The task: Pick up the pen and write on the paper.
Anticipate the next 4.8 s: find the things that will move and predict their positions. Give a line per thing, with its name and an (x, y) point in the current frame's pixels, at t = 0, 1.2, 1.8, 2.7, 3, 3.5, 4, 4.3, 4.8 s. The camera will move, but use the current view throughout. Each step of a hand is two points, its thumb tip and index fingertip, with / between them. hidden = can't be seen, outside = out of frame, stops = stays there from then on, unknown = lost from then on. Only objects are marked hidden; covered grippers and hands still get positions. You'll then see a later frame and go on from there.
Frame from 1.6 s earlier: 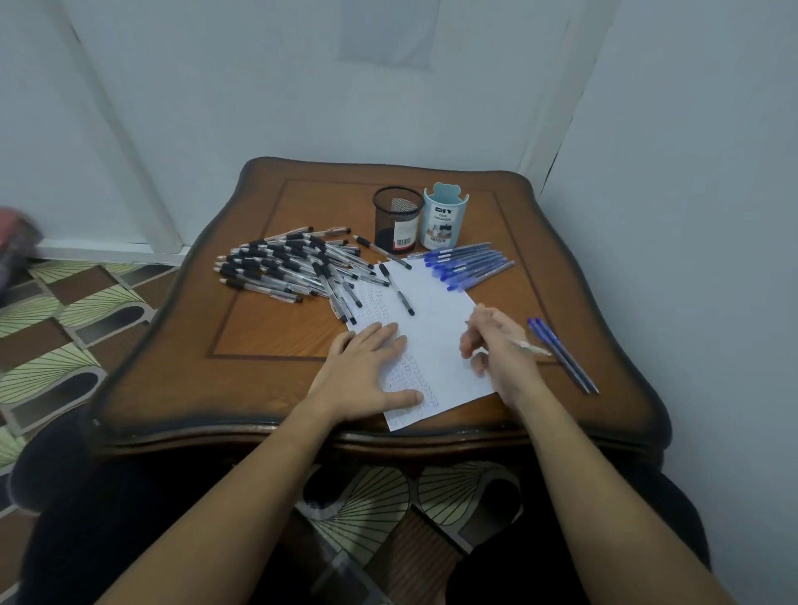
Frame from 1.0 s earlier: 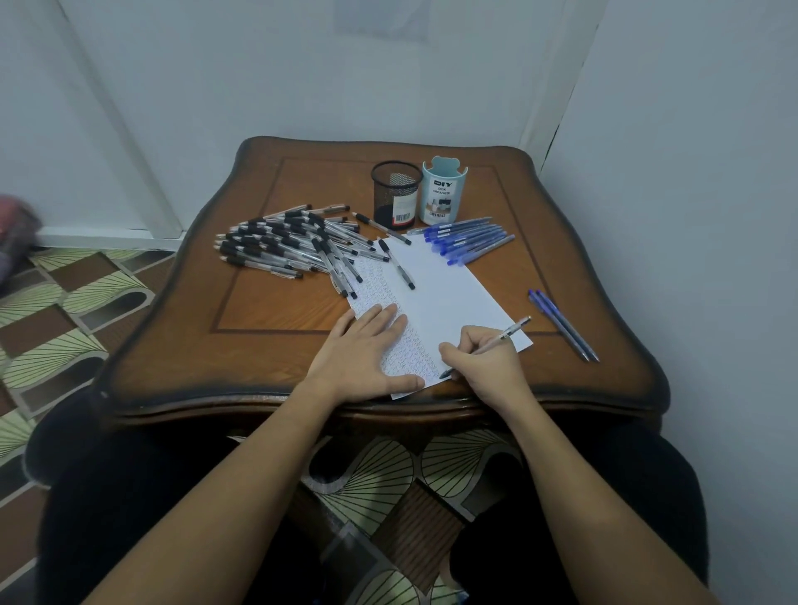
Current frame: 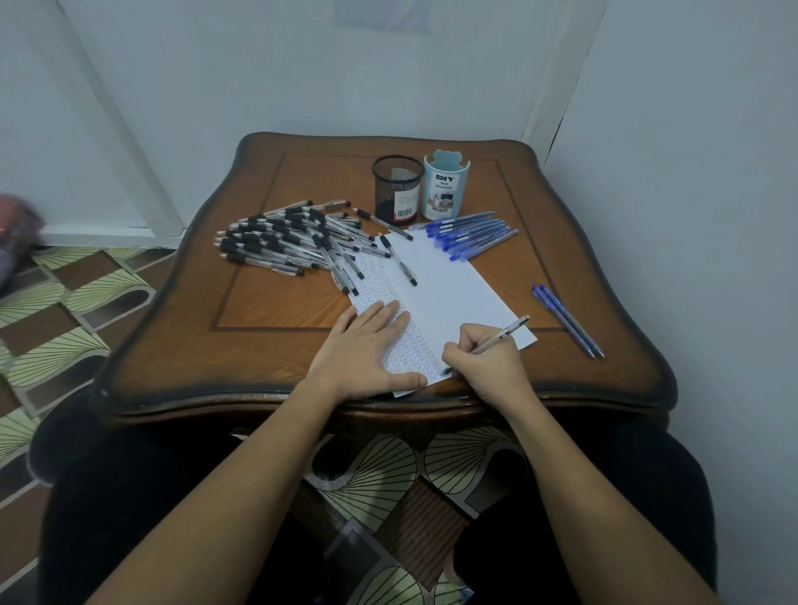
black-grip ballpoint pen: (486, 344) (471, 326) (374, 313) (33, 465) hidden hidden hidden hidden hidden
pale blue ballpoint pen: (489, 244) (489, 244) (489, 244) (489, 244) (489, 244) (489, 244) (489, 244) (484, 240) (473, 269)
left hand: (427, 374)/(411, 306) (426, 374)/(411, 306) (316, 359)/(308, 314) outside (89, 332)/(69, 297) (360, 279)/(352, 249) (404, 305)/(403, 285) (406, 308)/(401, 284) (420, 349)/(408, 298)
right hand: (448, 348)/(469, 364) (460, 294)/(457, 302) (343, 286)/(344, 276) (17, 351)/(22, 320) (115, 304)/(108, 288) (415, 254)/(408, 246) (471, 259)/(468, 257) (469, 239)/(461, 240) (451, 263)/(459, 264)

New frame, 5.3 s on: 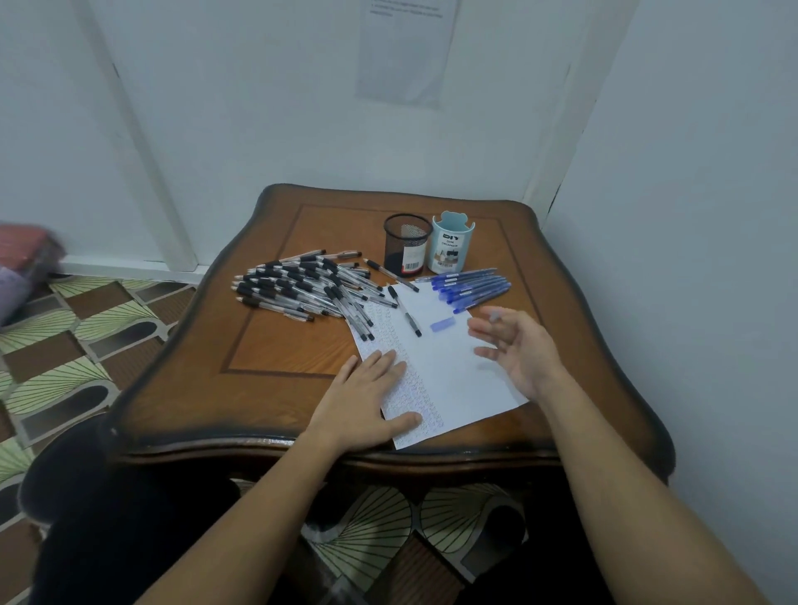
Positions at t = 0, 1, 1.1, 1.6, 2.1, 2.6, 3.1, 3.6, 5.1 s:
pale blue ballpoint pen: (499, 321) (490, 404) (490, 403) (494, 402) (492, 403) (493, 402) (507, 372) (455, 341) (445, 360)
translucent blue pen cap: (443, 324) (443, 324) (443, 324) (443, 324) (443, 324) (443, 324) (443, 324) (442, 327) (397, 366)
left hand: (419, 412)/(407, 355) (421, 424)/(409, 363) (421, 424)/(409, 363) (422, 424)/(409, 362) (421, 424)/(409, 362) (421, 424)/(409, 363) (421, 424)/(409, 363) (420, 416)/(408, 361) (387, 365)/(396, 368)
right hand: (490, 319)/(476, 314) (451, 404)/(473, 419) (449, 404)/(471, 418) (454, 402)/(478, 418) (452, 403)/(476, 419) (455, 405)/(475, 421) (488, 343)/(464, 368) (456, 336)/(446, 315) (411, 361)/(410, 362)

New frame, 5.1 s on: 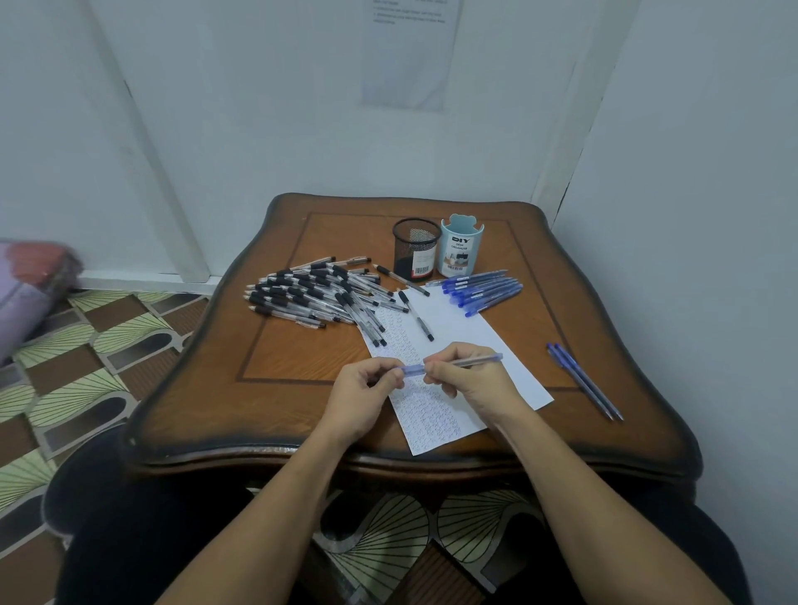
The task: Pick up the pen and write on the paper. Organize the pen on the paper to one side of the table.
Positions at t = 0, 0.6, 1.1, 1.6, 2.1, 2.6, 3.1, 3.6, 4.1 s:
white sheet of paper with writing: (449, 364) (449, 364) (454, 377) (461, 389) (453, 384) (454, 380) (453, 379) (460, 398) (475, 412)
pale blue ballpoint pen: (459, 363) (441, 377) (587, 368) stops
translucent blue pen cap: (410, 371) (414, 372) (565, 345) (563, 344) (562, 342) (562, 342) (562, 342) hidden hidden
blue ballpoint pen: hidden hidden (497, 307) (497, 307) (497, 307) (497, 307) (497, 307) (501, 314) (502, 326)
black-capped ballpoint pen: (416, 316) (416, 316) (416, 316) (416, 316) (394, 307) (352, 288) (355, 296) stops
left hand: (400, 370)/(410, 372) (409, 367)/(414, 369) (427, 400)/(423, 380) (425, 403)/(408, 361) (420, 406)/(407, 362) (420, 405)/(405, 359) (418, 403)/(404, 351) (409, 386)/(407, 376) (418, 403)/(392, 346)
right hand: (424, 365)/(424, 366) (459, 375)/(449, 375) (599, 366)/(591, 359) (535, 351)/(530, 346) (404, 328)/(406, 331) (363, 313)/(369, 310) (364, 311)/(366, 300) (508, 327)/(489, 321) (499, 334)/(491, 332)

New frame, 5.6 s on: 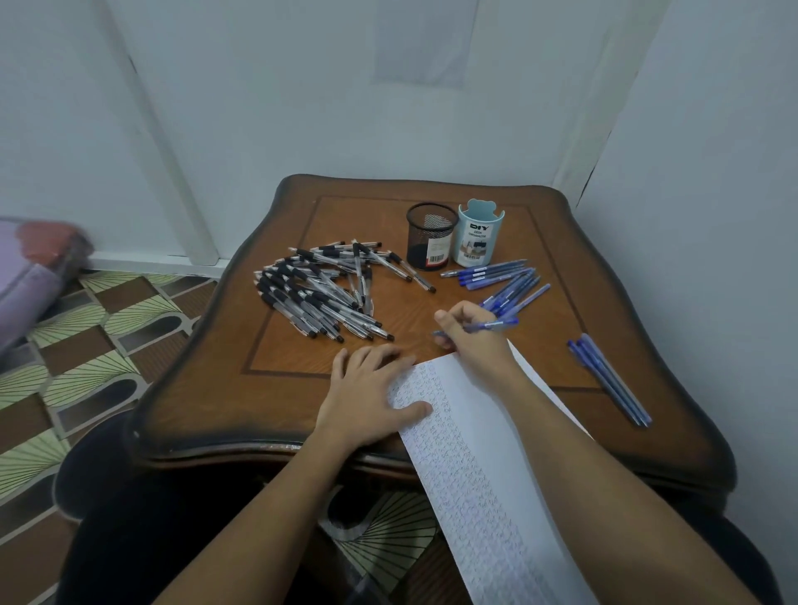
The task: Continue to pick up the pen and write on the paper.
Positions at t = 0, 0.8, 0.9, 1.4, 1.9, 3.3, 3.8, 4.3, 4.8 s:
blue ballpoint pen: (478, 327) (480, 332) (479, 332) (481, 331) (481, 330) (484, 329) (492, 323) (554, 314) (624, 374)
right hand: (436, 311)/(442, 329) (444, 333)/(460, 348) (444, 334)/(463, 348) (446, 335)/(464, 346) (448, 333)/(462, 349) (451, 333)/(467, 346) (499, 293)/(478, 304) (545, 290)/(542, 300) (615, 348)/(612, 362)

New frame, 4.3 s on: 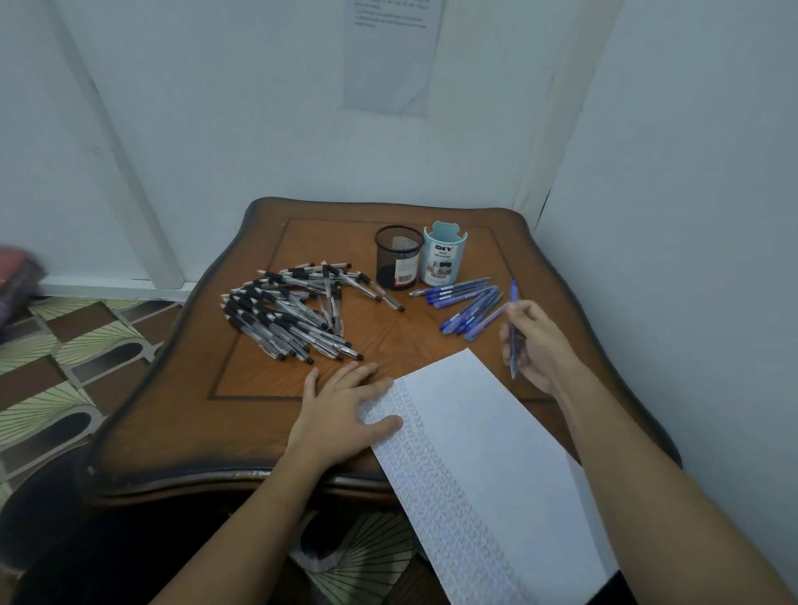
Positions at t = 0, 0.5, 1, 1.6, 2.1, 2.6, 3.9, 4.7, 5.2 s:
blue ballpoint pen: (514, 329) (581, 383) stops
blue ballpoint pen with clear barrel: (489, 321) (489, 321) (488, 318) (475, 331) (479, 327) (474, 339) (443, 347) stops
translucent blue pen cap: (474, 332) (474, 332) (474, 332) (450, 326) (438, 335) stops
right hand: (506, 307)/(503, 316) (572, 360)/(571, 373) (474, 325)/(467, 322) (454, 323)/(468, 342) (474, 322)/(477, 308) (447, 311)/(431, 331) (415, 349)/(428, 362) stops

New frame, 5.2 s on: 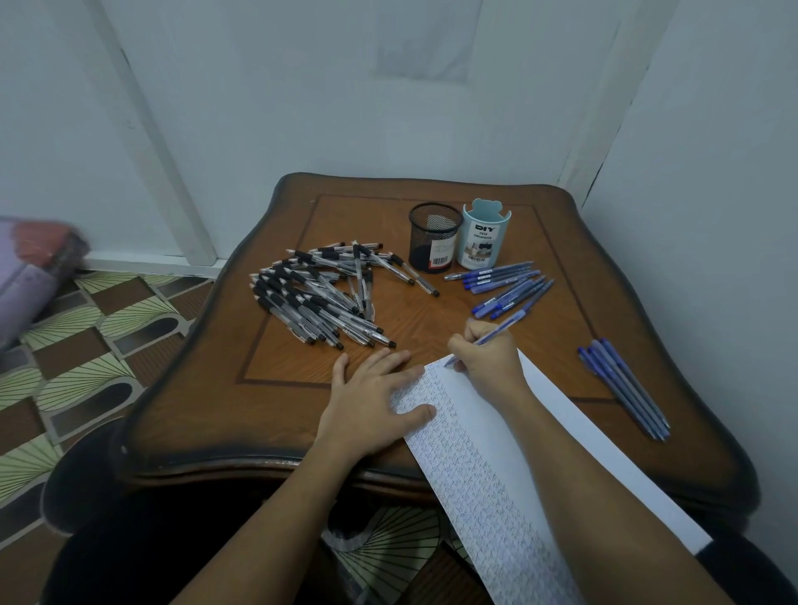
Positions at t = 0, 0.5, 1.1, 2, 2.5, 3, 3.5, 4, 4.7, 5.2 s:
blue ballpoint pen with clear barrel: (486, 338) (525, 322) (494, 340) (489, 356) (486, 357) (452, 361) (447, 355) (498, 347) (647, 382) (639, 367)
translucent blue pen cap: (478, 324) (478, 324) (467, 327) (406, 364) (406, 363) (405, 366) (410, 362) (465, 336) (619, 349) (622, 347)
left hand: (436, 405)/(425, 363) (434, 406)/(426, 364) (439, 402)/(419, 351) (396, 364)/(406, 357) (397, 362)/(405, 357) (397, 363)/(410, 355) (396, 355)/(401, 356) (420, 384)/(418, 370) (433, 401)/(424, 373) (434, 399)/(425, 371)
right hand: (453, 339)/(465, 355) (494, 288)/(474, 314) (466, 330)/(464, 333) (466, 350)/(465, 356) (459, 355)/(459, 356) (422, 364)/(421, 362) (448, 360)/(442, 353) (507, 346)/(502, 344) (652, 368)/(640, 372) (531, 312)/(512, 309)

